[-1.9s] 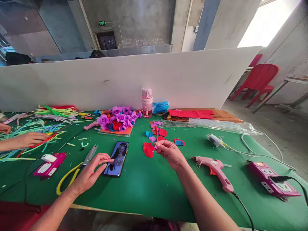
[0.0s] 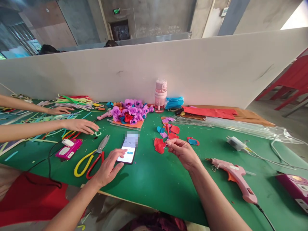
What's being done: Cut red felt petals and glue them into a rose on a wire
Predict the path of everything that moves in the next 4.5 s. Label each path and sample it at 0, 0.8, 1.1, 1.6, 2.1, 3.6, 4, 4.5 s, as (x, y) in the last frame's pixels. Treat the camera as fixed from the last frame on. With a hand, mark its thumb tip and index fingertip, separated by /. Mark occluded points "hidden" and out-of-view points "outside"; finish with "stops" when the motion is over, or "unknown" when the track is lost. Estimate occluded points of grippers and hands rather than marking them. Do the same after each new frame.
left hand: (122, 163)/(124, 159) (122, 161)/(125, 158) (124, 163)/(128, 160) (121, 148)/(126, 146) (126, 134)/(129, 132) (129, 136)/(132, 135) (129, 136)/(133, 136) (124, 133)/(127, 132)

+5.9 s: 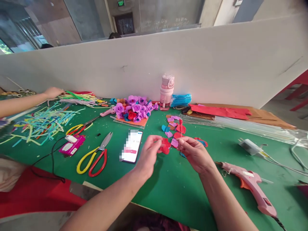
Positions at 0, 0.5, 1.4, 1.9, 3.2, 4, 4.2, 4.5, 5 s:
wire stem with red felt bud: (181, 128) (176, 129) (175, 130) (174, 129) (181, 133) (180, 125) (183, 128) (179, 127) (164, 122)
left hand: (160, 140)/(162, 140) (175, 137)/(181, 140) (177, 137)/(177, 139) (178, 137)/(178, 140) (185, 143)/(182, 147) (180, 136)/(178, 138) (184, 141)/(180, 143) (179, 138)/(175, 140) (167, 131)/(165, 132)
right hand: (180, 140)/(179, 143) (176, 142)/(175, 144) (173, 144)/(174, 147) (173, 144)/(175, 145) (183, 135)/(178, 135) (195, 139)/(188, 141) (204, 173)/(202, 170) outside (213, 168)/(208, 167)

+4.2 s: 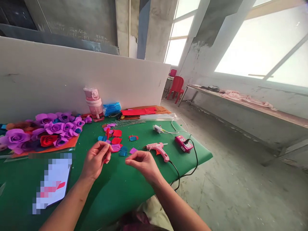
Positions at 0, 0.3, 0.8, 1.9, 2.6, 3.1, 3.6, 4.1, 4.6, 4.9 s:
wire stem with red felt bud: (108, 135) (105, 137) (92, 136) (93, 138) (94, 139) (86, 138) (91, 138) (98, 136) (92, 135) (89, 135)
left hand: (110, 146)/(109, 149) (107, 145)/(106, 148) (97, 144)/(96, 145) (99, 145)/(99, 148) (99, 145)/(98, 148) (95, 144)/(95, 146) (100, 145)/(100, 146) (101, 144)/(100, 145) (96, 142)/(95, 145) (93, 142)/(92, 145)
right hand: (126, 163)/(127, 162) (169, 154)/(161, 154) (134, 156)/(132, 157) (125, 143)/(125, 144) (101, 157)/(104, 160) (108, 175)/(112, 178) (157, 195)/(156, 195) (173, 208)/(171, 214) (126, 167)/(122, 167) (125, 137)/(122, 135)

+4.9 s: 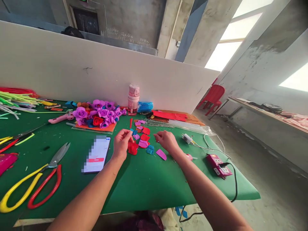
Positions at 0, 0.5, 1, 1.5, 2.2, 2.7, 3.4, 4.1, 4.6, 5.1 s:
wire stem with red felt bud: (131, 124) (124, 123) (127, 125) (135, 133) (136, 134) (140, 137) (141, 137) (139, 136) (140, 138) (151, 151)
red felt petal: hidden (132, 149) (132, 149) (143, 142) (144, 142) (145, 142) (146, 152) (144, 151) (144, 153) (151, 165)
left hand: (133, 132)/(131, 134) (127, 130)/(126, 132) (130, 133)/(128, 136) (136, 139)/(134, 141) (141, 142)/(140, 146) (146, 147)/(146, 149) (146, 146)/(143, 149) (146, 146)/(141, 149) (148, 149)/(144, 151) (154, 162)/(150, 162)
right hand: (157, 136)/(154, 133) (135, 149)/(134, 147) (133, 154)/(136, 151) (142, 140)/(142, 145) (148, 142)/(146, 145) (150, 144)/(147, 148) (148, 151)/(150, 151) (154, 152)/(150, 152) (151, 154)/(151, 146) (194, 169)/(192, 165)

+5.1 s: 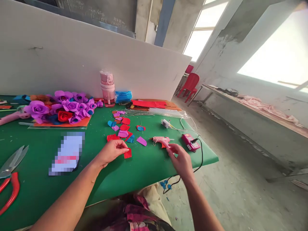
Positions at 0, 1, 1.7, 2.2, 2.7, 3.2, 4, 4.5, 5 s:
wire stem with red felt bud: (127, 140) (131, 143) stops
pink hot glue gun: (164, 141) (158, 151) (144, 156) (140, 156) (139, 156) (138, 156) (137, 156) (138, 156) (141, 155)
left hand: (131, 150)/(127, 151) (128, 154)/(126, 156) (125, 155)/(126, 158) stops
right hand: (167, 149)/(167, 146) (163, 155)/(158, 157) (146, 166)/(144, 161) (144, 164)/(141, 160) (143, 163)/(140, 159) (142, 163)/(140, 158) (142, 163)/(138, 160) (143, 163)/(140, 162) (146, 161)/(142, 156)

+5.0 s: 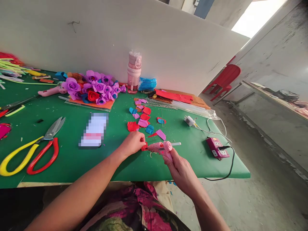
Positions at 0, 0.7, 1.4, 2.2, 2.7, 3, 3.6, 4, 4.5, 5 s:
wire stem with red felt bud: (151, 135) (151, 135) (151, 136) (151, 135) (152, 136) (151, 135) (152, 136) (152, 136) (151, 134) (145, 121)
red felt petal: (144, 147) (144, 147) (144, 147) (144, 147) (144, 147) (145, 147) (145, 147) (144, 147) (144, 146) (147, 135)
pink hot glue gun: (163, 148) (165, 149) (163, 148) (165, 148) (163, 149) (165, 149) (167, 149) (160, 149) (172, 149) (188, 136)
left hand: (143, 143)/(144, 146) (143, 143)/(144, 146) (143, 143)/(144, 146) (143, 143)/(144, 146) (144, 143)/(145, 146) (144, 143)/(145, 146) (144, 143)/(144, 146) (144, 143)/(144, 146) (145, 142)/(144, 145) (148, 132)/(143, 132)
right hand: (167, 157)/(163, 150) (168, 157)/(165, 151) (166, 157)/(163, 152) (169, 157)/(165, 151) (168, 158)/(165, 156) (169, 158)/(166, 156) (171, 158)/(167, 153) (164, 158)/(162, 159) (173, 154)/(171, 161) (188, 138)/(186, 140)

